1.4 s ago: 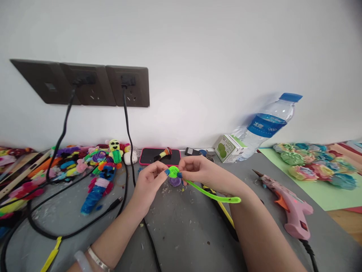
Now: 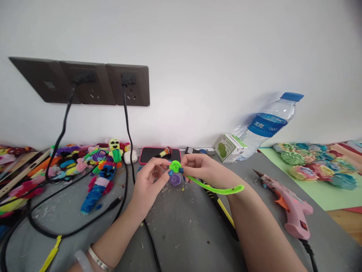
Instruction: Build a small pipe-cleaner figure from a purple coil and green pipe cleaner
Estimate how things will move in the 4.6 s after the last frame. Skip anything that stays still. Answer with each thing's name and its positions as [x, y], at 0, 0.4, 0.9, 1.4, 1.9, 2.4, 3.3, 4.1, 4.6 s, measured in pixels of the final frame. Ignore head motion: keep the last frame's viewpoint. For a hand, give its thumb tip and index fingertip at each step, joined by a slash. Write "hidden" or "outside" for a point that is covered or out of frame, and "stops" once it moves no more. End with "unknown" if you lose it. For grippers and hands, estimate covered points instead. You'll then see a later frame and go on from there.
green pipe cleaner with coiled end: [202, 185] [202, 185] [203, 185] [204, 186] [203, 187] [203, 186] [213, 190] [213, 186] [213, 184]
left hand: [170, 170]/[170, 166] [171, 171]/[171, 167] [171, 172]/[171, 167] [172, 174]/[174, 165] [172, 175]/[173, 165] [172, 173]/[173, 166] [177, 182]/[183, 170] [176, 183]/[178, 178] [173, 181]/[176, 174]
right hand: [179, 174]/[184, 174] [178, 173]/[183, 173] [178, 173]/[182, 173] [178, 175]/[183, 175] [177, 175]/[182, 175] [177, 175]/[182, 175] [185, 183]/[190, 183] [186, 181]/[187, 182] [185, 178]/[189, 178]

